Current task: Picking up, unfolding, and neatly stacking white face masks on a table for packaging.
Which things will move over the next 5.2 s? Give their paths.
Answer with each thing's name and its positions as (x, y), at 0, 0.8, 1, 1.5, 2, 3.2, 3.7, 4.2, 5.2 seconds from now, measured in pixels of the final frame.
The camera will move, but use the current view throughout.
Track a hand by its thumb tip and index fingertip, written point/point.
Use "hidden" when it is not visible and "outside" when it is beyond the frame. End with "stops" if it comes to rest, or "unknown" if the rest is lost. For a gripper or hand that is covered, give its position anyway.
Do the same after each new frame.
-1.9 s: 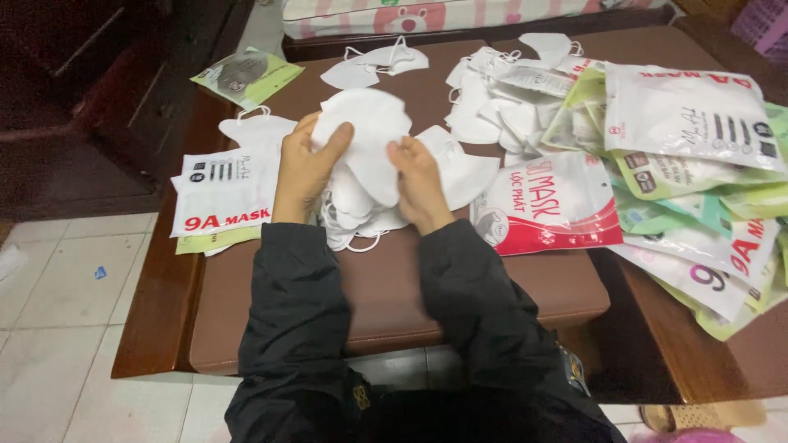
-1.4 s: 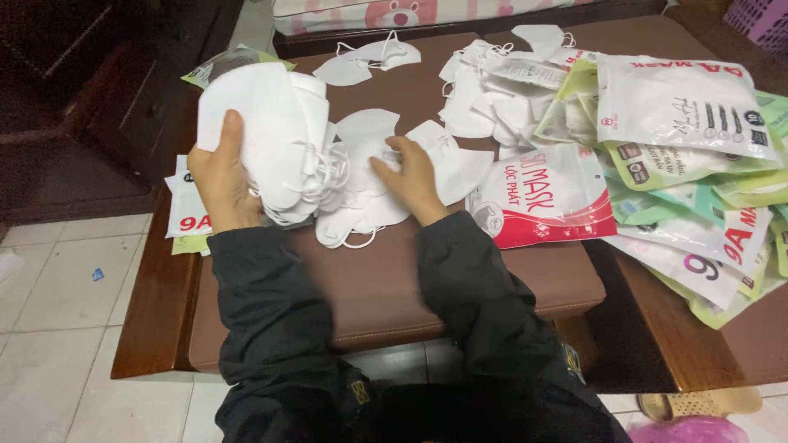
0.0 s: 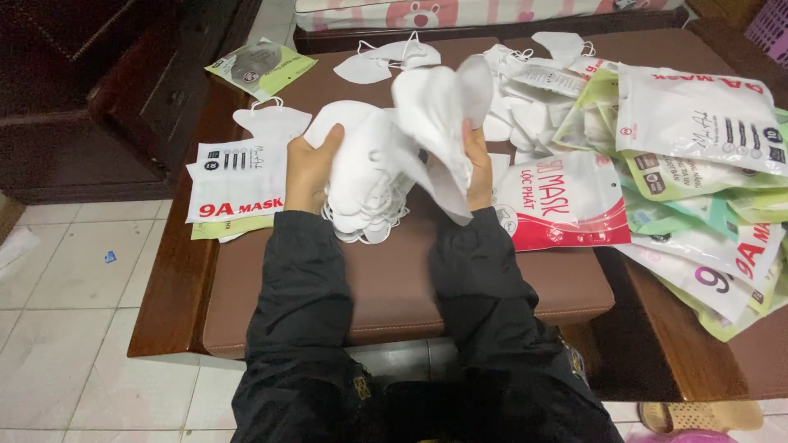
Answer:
stack of white face masks: (355, 160) (366, 157) (389, 164) (376, 157) (374, 155) (390, 149) (390, 150) (399, 151) (308, 128)
small bunch of white face masks: (441, 123) (449, 119) (456, 113) (466, 95) (419, 124) (397, 130) (392, 135) (404, 139) hidden
left hand: (342, 127)/(337, 132) (345, 123)/(345, 128) (384, 128)/(383, 146) (357, 135)/(353, 139) (363, 116)/(361, 112) (357, 109)/(374, 111) (360, 122)/(362, 113) (380, 125)/(347, 93) (288, 125)/(291, 102)
right hand: (470, 121)/(463, 95) (463, 135)/(468, 127) (457, 135)/(462, 127) (479, 117)/(498, 109) (436, 126)/(437, 105) (422, 129)/(428, 110) (421, 132)/(418, 128) (410, 127)/(429, 106) (416, 144)/(416, 139)

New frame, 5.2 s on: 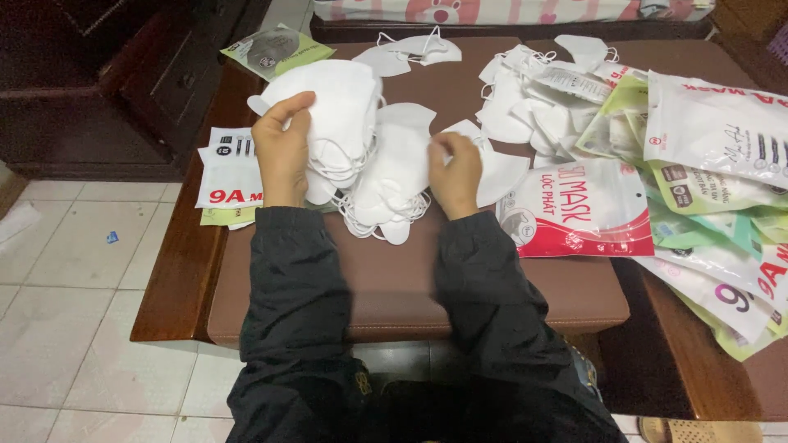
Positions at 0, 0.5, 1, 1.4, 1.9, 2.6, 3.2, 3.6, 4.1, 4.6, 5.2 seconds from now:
stack of white face masks: (326, 121) (378, 148) (305, 113) (317, 112) (345, 128) (340, 122) (322, 116) (391, 148) (359, 122) (333, 118) (378, 131)
white face mask: (396, 160) (408, 134) hidden hidden hidden hidden hidden hidden hidden hidden hidden
white face mask: hidden hidden (390, 172) (399, 171) (431, 114) (345, 110) hidden hidden hidden hidden hidden
white face mask: hidden hidden hidden hidden hidden (394, 179) (432, 140) (409, 136) (366, 113) hidden hidden
white face mask: hidden hidden hidden hidden hidden hidden hidden hidden (398, 183) (443, 114) (383, 119)
white face mask: hidden hidden hidden hidden hidden hidden hidden hidden hidden (393, 186) (420, 158)
left hand: (307, 116)/(311, 94) (394, 119)/(385, 121) (284, 106)/(273, 94) (289, 102)/(287, 80) (335, 88)/(339, 98) (311, 107)/(318, 115) (292, 104)/(300, 112) (393, 123)/(383, 124) (340, 107)/(330, 103) (313, 104)/(304, 100) (363, 113)/(354, 110)
right hand: (432, 144)/(433, 139) (449, 125)/(451, 122) (402, 166)/(439, 128) (423, 157)/(436, 133) (462, 123)/(462, 123) (411, 161)/(425, 136) (478, 133)/(479, 126) (454, 135)/(457, 132) (404, 169)/(429, 144) (478, 122)/(480, 121) (434, 137)/(436, 131)

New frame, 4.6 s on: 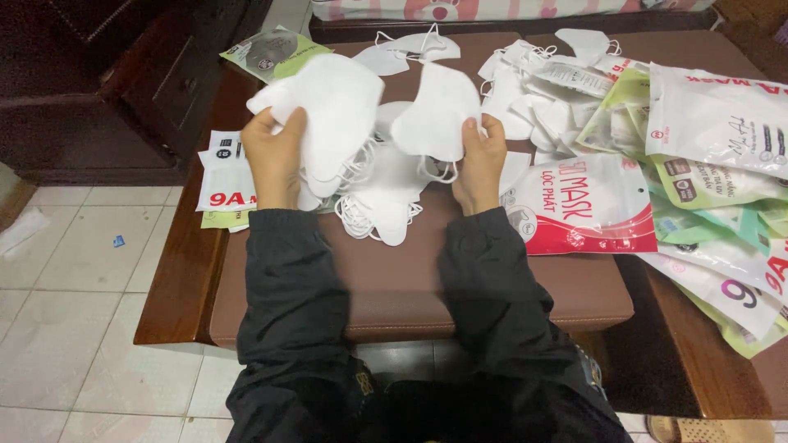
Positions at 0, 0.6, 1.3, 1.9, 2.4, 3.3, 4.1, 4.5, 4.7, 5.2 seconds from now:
stack of white face masks: (326, 121) (371, 132) (339, 121) (379, 131) (308, 110) (395, 157) (390, 150) (314, 127) (323, 138) (338, 146)
white face mask: (437, 113) (375, 120) hidden hidden hidden hidden hidden hidden hidden hidden
white face mask: (388, 187) (414, 158) (450, 119) (396, 127) (317, 102) hidden hidden hidden hidden hidden
white face mask: hidden hidden hidden hidden hidden hidden hidden (406, 163) (406, 163) (444, 119)
left hand: (306, 107)/(297, 104) (355, 115)/(346, 112) (317, 104)/(312, 105) (380, 119)/(352, 111) (287, 98)/(275, 93) (401, 136)/(394, 133) (395, 136)/(358, 106) (284, 120)/(279, 93) (296, 129)/(301, 119) (316, 131)/(328, 125)
right hand: (472, 121)/(474, 119) (430, 136)/(432, 131) (484, 124)/(489, 119) (449, 122)/(440, 129) (403, 178)/(411, 168) (421, 131)/(421, 109) (400, 142)/(429, 102) (401, 165)/(423, 136) (405, 171)/(436, 137) (465, 119)/(466, 118)

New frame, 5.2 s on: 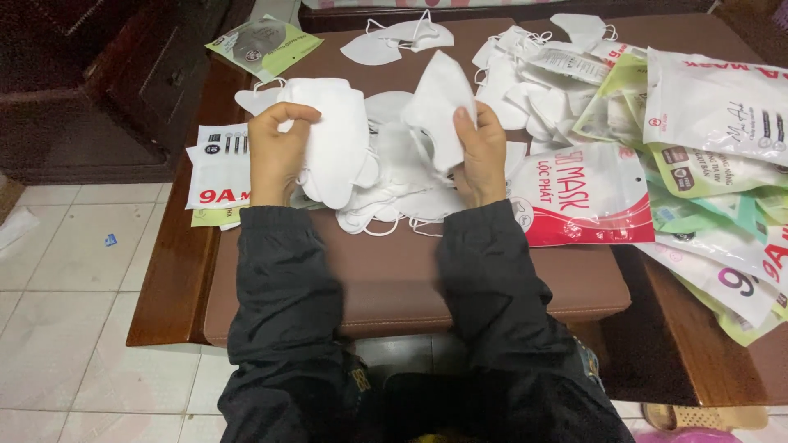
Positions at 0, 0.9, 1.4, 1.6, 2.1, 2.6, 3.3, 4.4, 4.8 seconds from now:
stack of white face masks: (330, 138) (365, 146) (348, 137) (364, 149) (366, 140) (363, 140) (373, 141) (378, 151) (350, 141)
white face mask: (438, 108) (370, 134) hidden hidden hidden hidden hidden hidden hidden
white face mask: hidden hidden (436, 99) (396, 132) (371, 130) (370, 130) hidden hidden hidden
left hand: (307, 123)/(319, 117) (342, 128)/(327, 70) (319, 121)/(335, 112) (355, 112)/(359, 113) (339, 111)/(341, 116) (338, 112)/(338, 117) (366, 118)/(359, 122) (348, 116)/(351, 123) (324, 115)/(319, 112)
right hand: (459, 108)/(460, 107) (422, 155)/(433, 127) (478, 109)/(478, 108) (434, 118)/(438, 115) (415, 157)/(432, 130) (430, 156)/(437, 142) (406, 101)/(404, 94) (431, 113)/(433, 103) (414, 167)/(433, 142)

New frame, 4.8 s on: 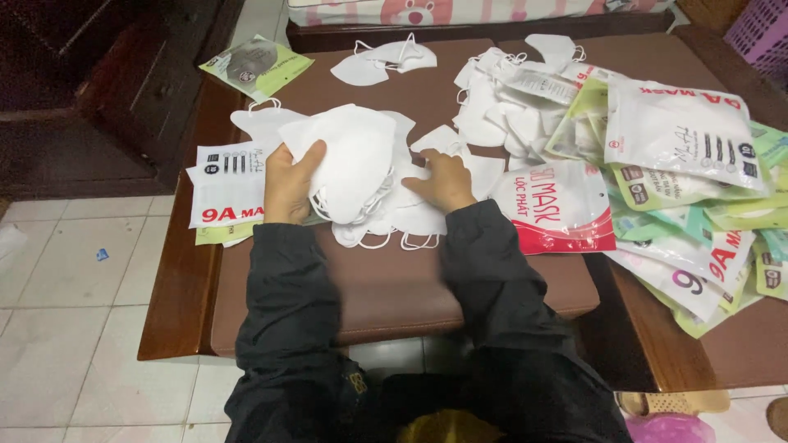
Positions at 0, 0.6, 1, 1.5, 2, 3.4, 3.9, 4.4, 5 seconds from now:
stack of white face masks: (347, 160) (337, 151) (339, 150) (334, 154) (336, 154) (377, 181) (385, 151) (385, 164) (376, 145)
left hand: (324, 138)/(318, 135) (317, 134)/(310, 129) (317, 132)/(310, 127) (315, 135)/(307, 128) (315, 135)/(307, 130) (345, 133)/(316, 110) (380, 183)/(341, 119) (381, 189)/(368, 154) (389, 159)/(369, 138)
right hand: (405, 180)/(422, 157) (393, 177)/(405, 155) (392, 179)/(400, 161) (391, 176)/(400, 159) (399, 171)/(407, 158) (383, 174)/(388, 152) (387, 197)/(393, 158) (390, 190)/(399, 159) (394, 175)/(401, 141)

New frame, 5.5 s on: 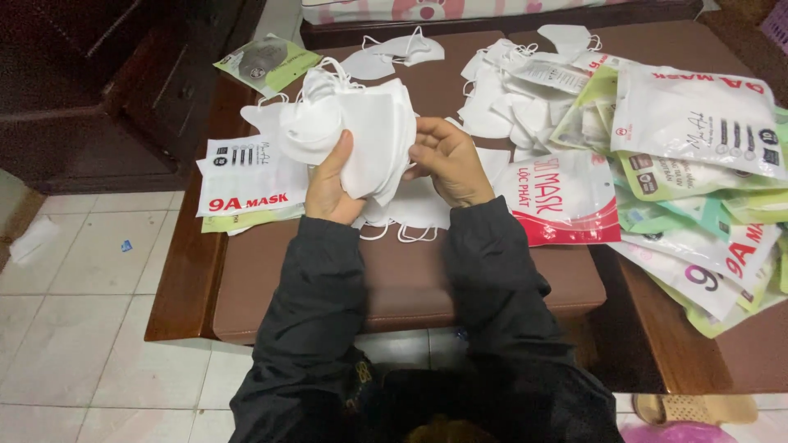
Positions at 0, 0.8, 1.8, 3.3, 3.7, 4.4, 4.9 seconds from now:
stack of white face masks: (355, 135) (379, 185) stops
left hand: (347, 127)/(360, 114) (377, 173)/(394, 165) (376, 175)/(394, 168) (378, 177)/(392, 168) stops
right hand: (407, 149)/(406, 125) (434, 179)/(431, 177) (424, 216)/(425, 178) (432, 192)/(430, 171) (426, 199)/(428, 172) (426, 199)/(423, 180) (421, 202)/(432, 158)

